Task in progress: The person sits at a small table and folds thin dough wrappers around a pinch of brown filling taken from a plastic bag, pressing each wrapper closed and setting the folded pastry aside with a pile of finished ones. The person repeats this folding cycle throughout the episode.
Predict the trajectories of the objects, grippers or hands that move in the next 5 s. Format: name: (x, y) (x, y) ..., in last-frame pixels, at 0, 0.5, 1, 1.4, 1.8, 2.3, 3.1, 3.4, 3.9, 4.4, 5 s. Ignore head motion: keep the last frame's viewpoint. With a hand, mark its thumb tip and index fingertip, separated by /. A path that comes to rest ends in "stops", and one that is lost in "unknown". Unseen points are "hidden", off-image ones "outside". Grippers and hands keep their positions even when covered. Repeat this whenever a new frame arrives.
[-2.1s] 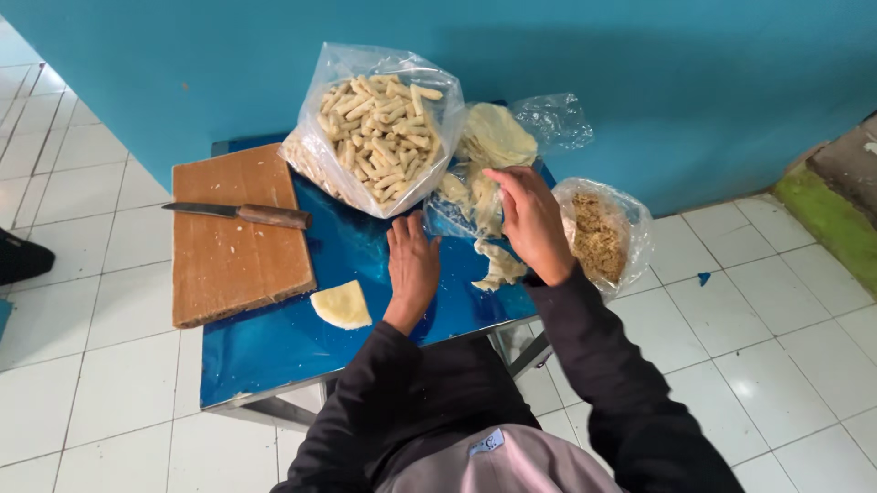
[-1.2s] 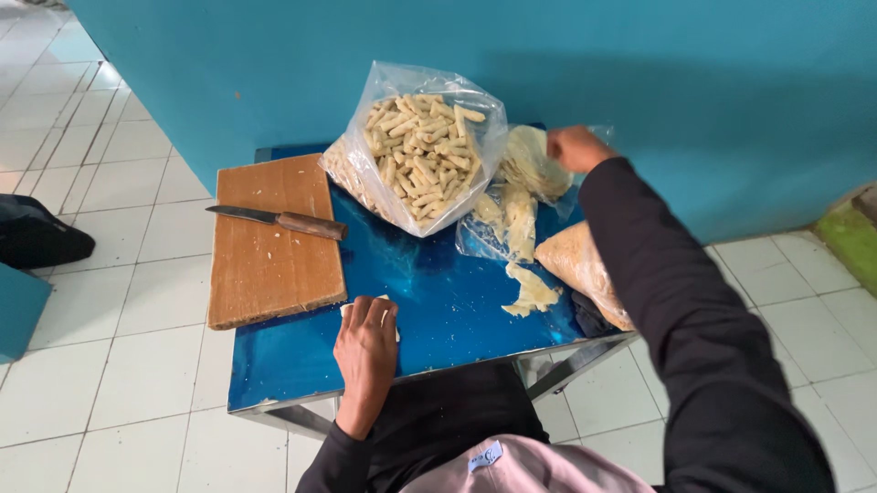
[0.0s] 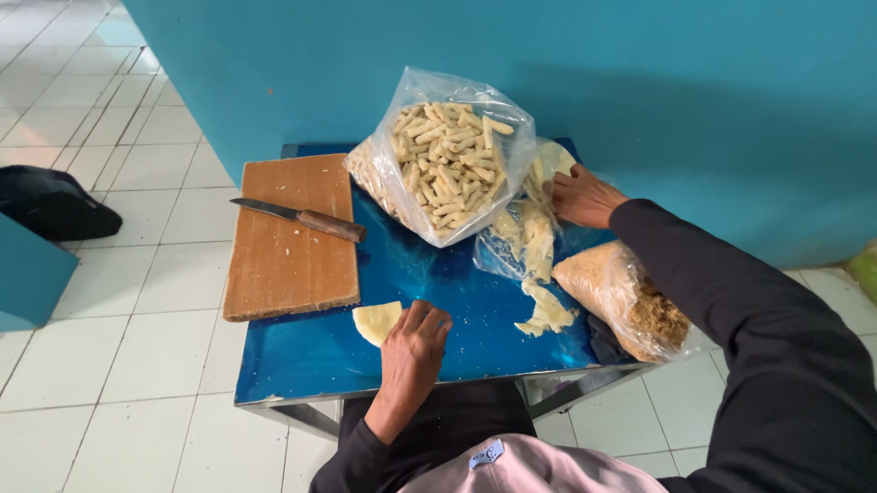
stack of quarter-cut dough wrappers: (377, 322) (377, 322) (377, 322) (377, 322) (377, 322) (372, 337) (397, 339) (404, 335) (413, 334) (417, 342) (424, 353)
round dough wrappers in clear plastic: (552, 167) (557, 167) (548, 163) (549, 163) (549, 169) (556, 171) (556, 185) stops
left hand: (447, 323)/(446, 320) (426, 337)/(426, 335) (411, 349)/(410, 348) (411, 355)/(409, 350) (411, 358)/(409, 352) (378, 341)/(340, 322) (384, 341)/(373, 318) (416, 341)/(391, 320) (420, 350)/(401, 322) (420, 350)/(404, 316) (424, 352)/(411, 318)
right hand: (559, 212)/(565, 208) (551, 208)/(523, 195) (530, 199)/(504, 190) (512, 187)/(504, 167) (505, 198)/(496, 193) (525, 204)/(497, 190) (397, 355)/(407, 340) (422, 342)/(416, 339) (441, 326)/(431, 328) (431, 346)/(431, 338) (437, 341)/(439, 338)

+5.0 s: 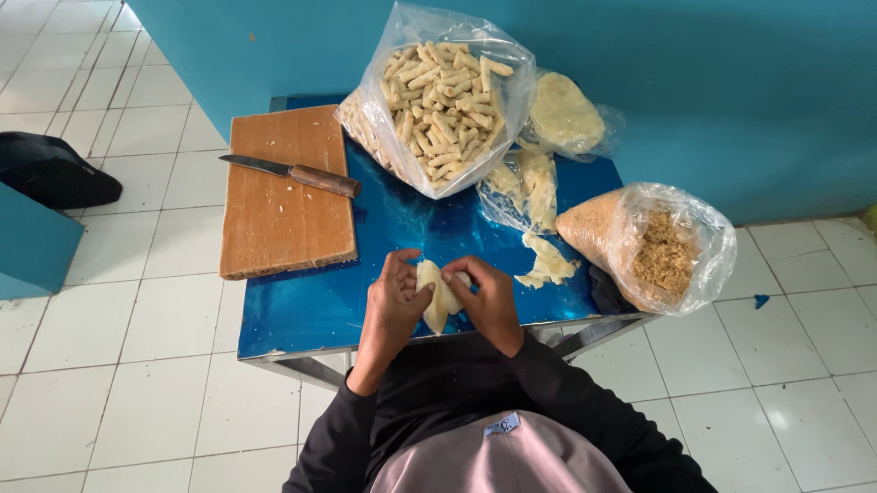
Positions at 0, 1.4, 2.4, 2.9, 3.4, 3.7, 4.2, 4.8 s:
stack of quarter-cut dough wrappers: (433, 290) (371, 286) stops
left hand: (433, 285)/(418, 253) (461, 318)/(455, 290) (458, 322)/(452, 292) (457, 322)/(451, 295) (451, 327)/(446, 301) stops
right hand: (446, 275)/(447, 273) (527, 210)/(504, 195) (549, 219)/(535, 222) (546, 227)/(524, 229) (548, 241)/(520, 224) (541, 240)/(524, 233) (485, 283)/(451, 280) (475, 291)/(443, 273)

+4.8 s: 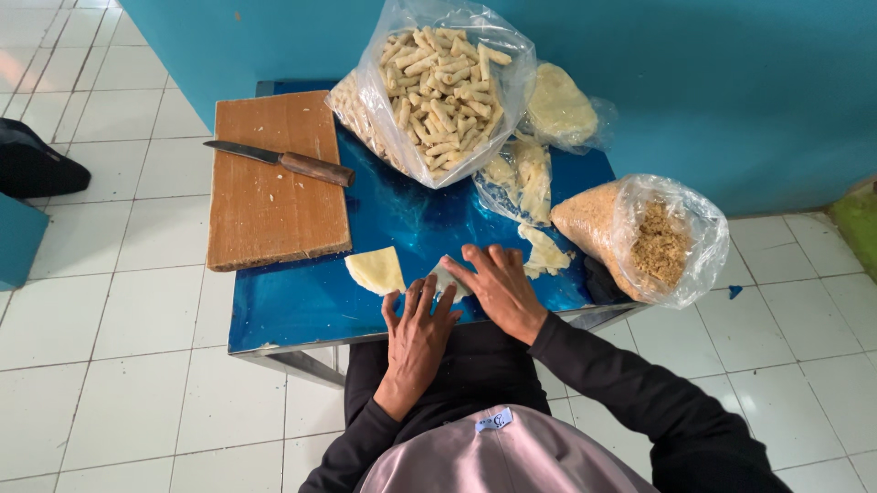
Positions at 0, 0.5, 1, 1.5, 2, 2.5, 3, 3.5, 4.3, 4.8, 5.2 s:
left hand: (457, 314)/(451, 284) (457, 315)/(453, 286) (438, 299)/(417, 281) (430, 292)/(428, 286) (429, 288)/(422, 287) (445, 290)/(442, 276) (455, 310)/(449, 277) (460, 313)/(452, 279) (444, 276)/(446, 272) (451, 283)/(446, 281) (437, 290)/(439, 272)
right hand: (479, 274)/(448, 256) (532, 260)/(506, 242) (649, 260)/(651, 249) (500, 266)/(499, 264) (485, 291)/(448, 280) (487, 313)/(467, 281) (485, 288)/(484, 275) (475, 288)/(465, 283) (464, 275)/(464, 273) (457, 284)/(457, 279) (454, 282)/(455, 280)

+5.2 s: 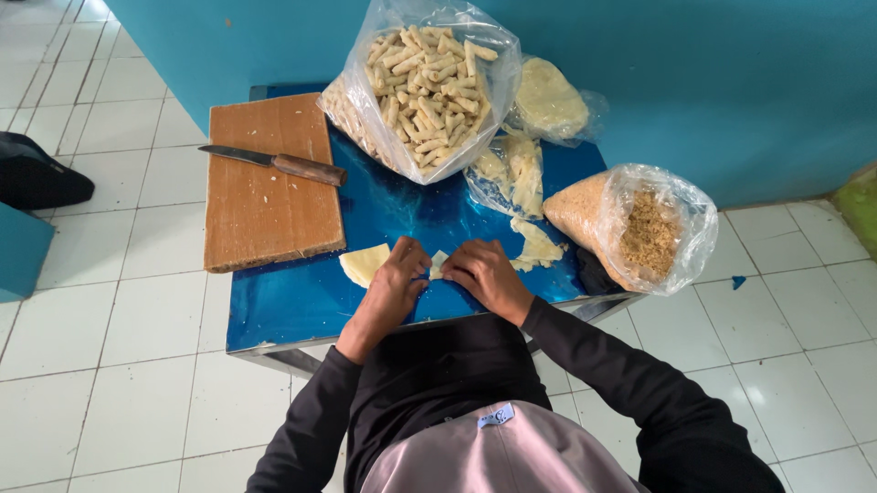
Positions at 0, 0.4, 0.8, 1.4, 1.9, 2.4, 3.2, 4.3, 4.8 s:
stack of quarter-cut dough wrappers: (363, 264) (363, 264) (363, 264) (363, 264) (363, 264) (363, 264) (380, 270) (413, 267) (380, 268)
thin dough wrapper: hidden hidden hidden hidden hidden hidden hidden (445, 247) (441, 265)
left hand: (429, 283)/(430, 265) (431, 269)/(436, 263) (439, 279)/(437, 269) (437, 274)/(439, 262) (434, 270)/(434, 252) (429, 254)/(432, 243) (373, 264)/(355, 253) (402, 261)/(401, 252) (374, 265)/(350, 237)
right hand: (446, 275)/(447, 273) (444, 274)/(447, 271) (446, 270)/(451, 270) (446, 265)/(447, 260) (448, 263)/(446, 254) (448, 257)/(441, 241) (459, 131)/(450, 113) (464, 243)/(459, 243) (469, 257)/(453, 251)

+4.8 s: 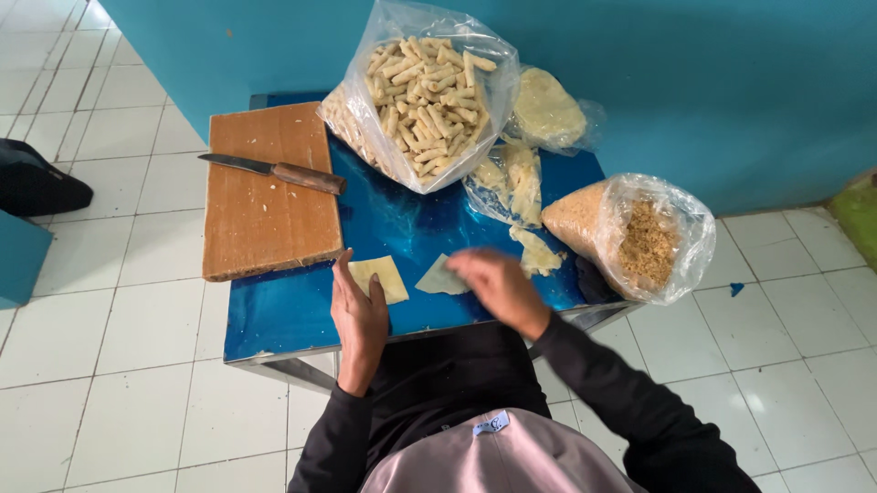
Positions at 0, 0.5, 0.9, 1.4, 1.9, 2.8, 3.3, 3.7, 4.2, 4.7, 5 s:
left hand: (374, 276)/(350, 249) (406, 288)/(405, 268) (432, 302)/(435, 282) (436, 303)/(437, 284) (432, 292)/(418, 273) (431, 291)/(422, 279) (430, 287)/(424, 280) (430, 285)/(430, 274) (427, 284)/(422, 263) (437, 283)/(429, 258) (448, 297)/(438, 265)
right hand: (470, 268)/(454, 263) (529, 213)/(513, 202) (527, 224)/(509, 211) (530, 231)/(507, 223) (520, 244)/(485, 245) (472, 270)/(440, 256) (608, 247)/(572, 222) (643, 242)/(645, 234) (645, 235)/(644, 238) (441, 283)/(446, 276) (475, 285)/(447, 279)

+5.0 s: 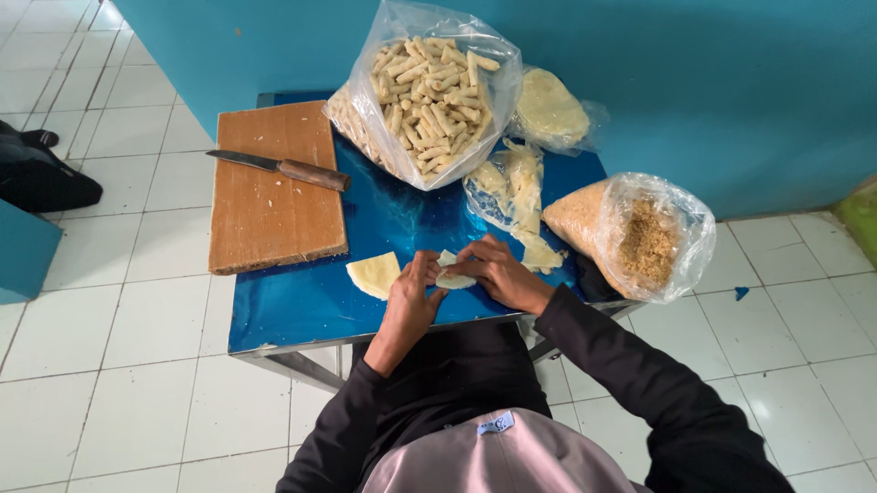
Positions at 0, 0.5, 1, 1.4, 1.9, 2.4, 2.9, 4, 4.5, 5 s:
stack of quarter-cut dough wrappers: (374, 274) (374, 274) (374, 274) (374, 274) (374, 274) (374, 274) (374, 274) (374, 274) (387, 278) (399, 263)
thin dough wrapper: (454, 273) (457, 269) (456, 268) (451, 267) (450, 267) (449, 263) (450, 261) (444, 253) (436, 268) hidden
left hand: (447, 289)/(437, 257) (446, 283)/(444, 260) (443, 277)/(443, 259) (447, 289)/(448, 272) (440, 265)/(445, 261) (447, 272)/(445, 270) (445, 273)/(447, 265) (424, 259)/(426, 242) (383, 277)/(366, 263) (392, 251)/(384, 249)
right hand: (473, 277)/(446, 271) (501, 287)/(474, 271) (478, 287)/(468, 266) (463, 282)/(458, 269) (456, 267)/(457, 264) (453, 281)/(454, 271) (454, 275)/(456, 265) (457, 258)/(451, 248) (444, 272)/(443, 263) (468, 166)/(449, 143)

